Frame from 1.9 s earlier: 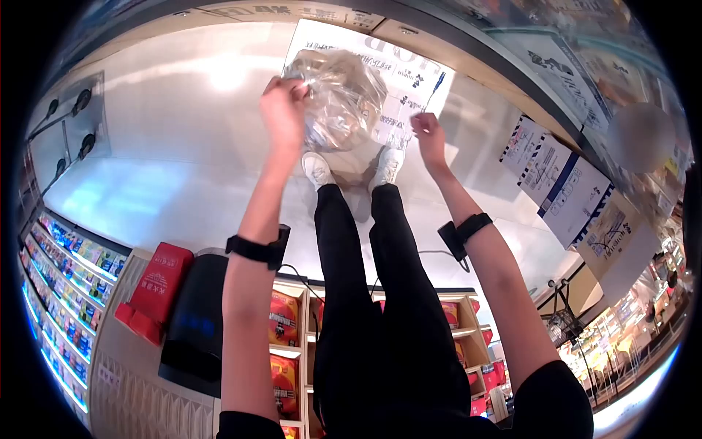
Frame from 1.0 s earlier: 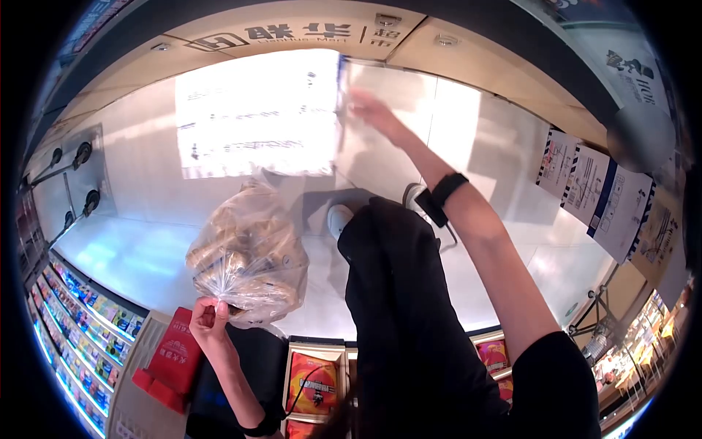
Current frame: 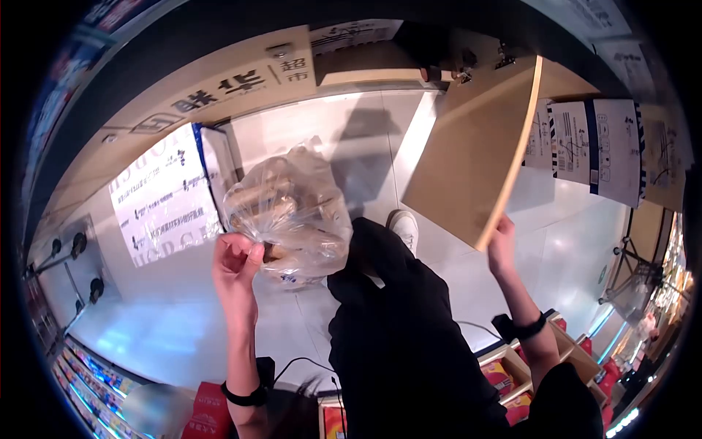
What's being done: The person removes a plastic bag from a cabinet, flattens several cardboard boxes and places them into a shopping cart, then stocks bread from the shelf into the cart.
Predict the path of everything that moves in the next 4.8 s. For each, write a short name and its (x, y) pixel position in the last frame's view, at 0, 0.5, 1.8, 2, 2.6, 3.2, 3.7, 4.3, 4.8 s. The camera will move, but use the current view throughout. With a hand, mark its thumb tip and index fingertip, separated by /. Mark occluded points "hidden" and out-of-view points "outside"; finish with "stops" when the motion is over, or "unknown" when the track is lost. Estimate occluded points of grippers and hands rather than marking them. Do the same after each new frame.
clear plastic bag of packaged bread: (288, 216) (388, 164) (425, 162) (431, 162) (454, 150) (455, 80) (436, 11) hidden hidden
plain wooden cabinet door: (480, 154) (526, 137) (529, 146) stops
left hand: (262, 244)/(249, 241) (355, 162)/(349, 156) (415, 128)/(412, 118) (398, 83)/(390, 79) (385, 153)/(392, 178) (407, 50)/(430, 58) (405, 3)/outside (368, 73)/(378, 73) (380, 106)/(384, 104)
right hand: (483, 216)/(478, 207) (552, 224)/(547, 211) (422, 168)/(429, 161) (438, 171)/(443, 169) (492, 151)/(488, 160) (488, 120)/(481, 127) (462, 20)/(460, 14) outside (537, 92)/(557, 81)

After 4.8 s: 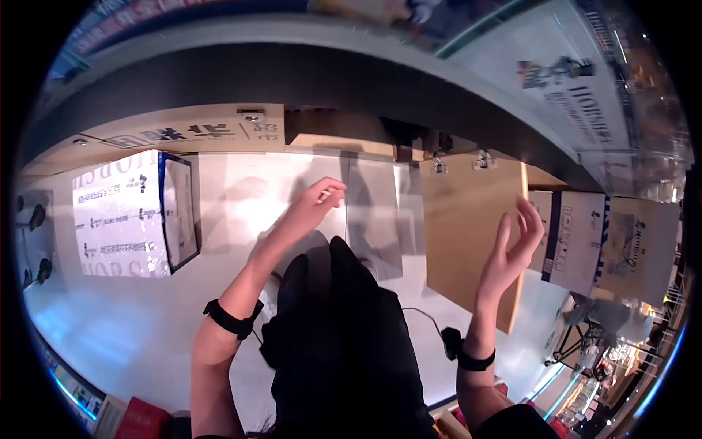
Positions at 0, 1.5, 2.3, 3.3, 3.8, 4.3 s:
tan and white HORSH cardboard box: (636, 247) (636, 247) (667, 293) (657, 252) (646, 251) (646, 256)
right hand: (505, 213)/(530, 201) (641, 304)/(649, 294) unknown

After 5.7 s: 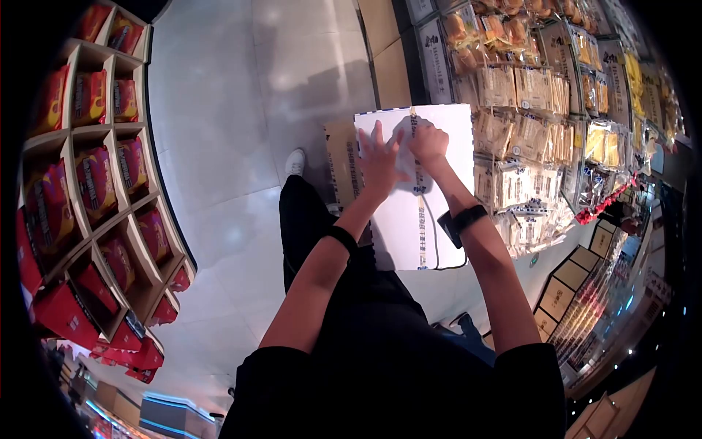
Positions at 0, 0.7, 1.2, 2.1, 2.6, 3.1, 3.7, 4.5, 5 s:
tan and white HORSH cardboard box: (412, 187) (412, 188) (415, 187) (419, 189) (418, 194) (421, 208) (416, 211) (408, 183) (407, 175)
left hand: (407, 178)/(403, 128) (407, 179)/(402, 129) (415, 175)/(395, 125) (412, 158)/(397, 137) (413, 174)/(379, 145) (417, 243)/(401, 225) (373, 161)/(354, 128) (409, 148)/(397, 128) (406, 139)/(402, 117)
right hand: (413, 135)/(419, 132) (417, 150)/(420, 151) (439, 193)/(461, 183) (441, 189)/(459, 182) (436, 195)/(461, 180) (443, 229)/(473, 213) (446, 228)/(485, 211) (427, 154)/(438, 125) (430, 152)/(444, 121)

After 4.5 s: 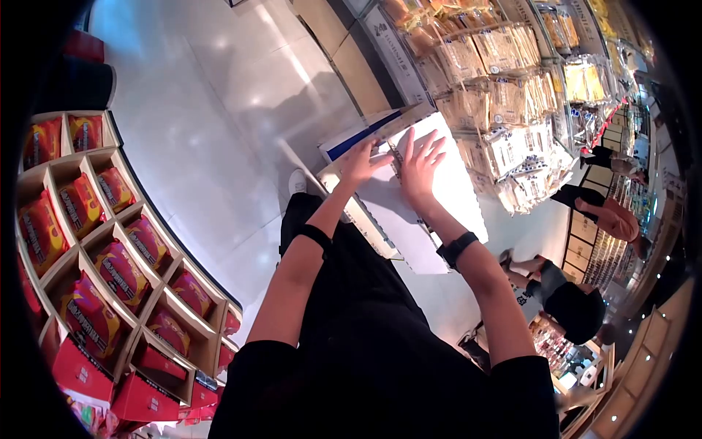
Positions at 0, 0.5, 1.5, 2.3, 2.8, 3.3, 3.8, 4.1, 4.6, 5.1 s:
tan and white HORSH cardboard box: (404, 189) (400, 183) (403, 178) (423, 197) (419, 205) (428, 214) (423, 247) (341, 274) (106, 246) hidden
left hand: (393, 156)/(376, 137) (388, 149)/(378, 127) (382, 143)/(373, 127) (421, 247)/(433, 220) (417, 252)/(436, 222) (418, 228)/(433, 206) (340, 280)/(352, 271) (298, 229)/(265, 209) (43, 223)/(52, 216) unknown
right hand: (412, 155)/(414, 126) (414, 153)/(418, 120) (439, 158)/(431, 118) (461, 241)/(481, 224) (473, 235)/(479, 217) (488, 219)/(490, 215) (496, 282)/(500, 276) (462, 365)/(467, 362) (273, 263)/(275, 251) (131, 26)/(140, 23)

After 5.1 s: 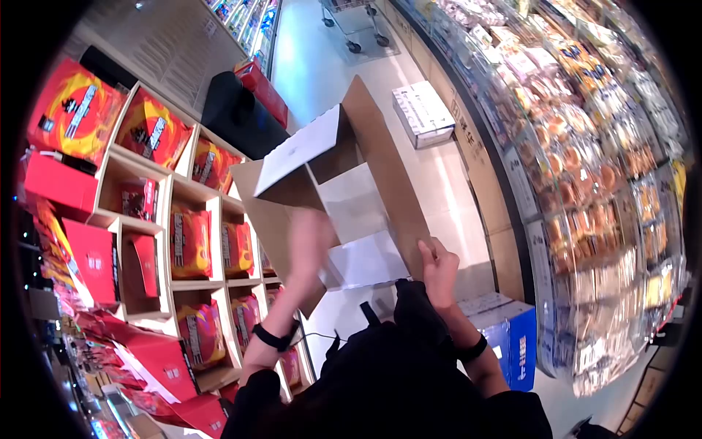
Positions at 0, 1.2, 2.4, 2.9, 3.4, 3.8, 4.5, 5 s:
tan and white HORSH cardboard box: (335, 198) (310, 14) outside outside outside outside outside outside
left hand: (329, 223)/(320, 216) (291, 24)/(292, 19) outside outside outside outside outside outside
right hand: (425, 239)/(428, 236) (346, 14)/(350, 15) outside outside outside outside (356, 5)/(355, 8) outside

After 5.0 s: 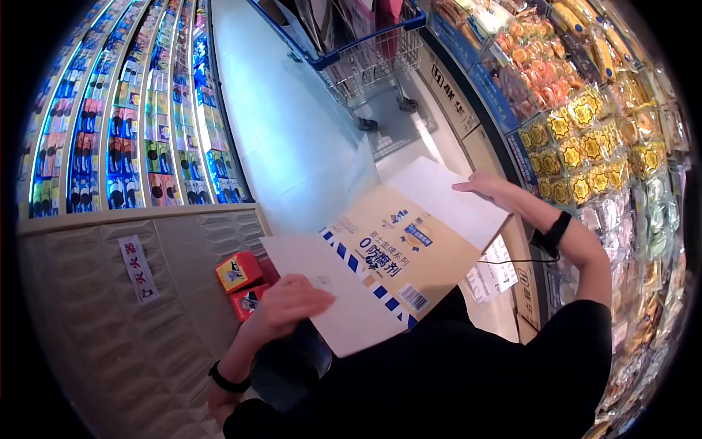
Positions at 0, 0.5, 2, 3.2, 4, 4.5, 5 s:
tan and white HORSH cardboard box: (384, 252) (394, 256) (549, 12) outside outside outside outside
bunch of flattened cardboard boxes: (335, 24) (335, 24) outside (308, 10) (317, 9) (307, 5) (306, 5)
left hand: (314, 304)/(324, 302) (334, 228)/(336, 224) (366, 21)/(365, 4) (341, 29)/(321, 18) (376, 22)/(344, 14) (343, 13)/(323, 19) (325, 11)/(323, 22)
right hand: (455, 186)/(463, 197) (468, 268)/(453, 242) unknown

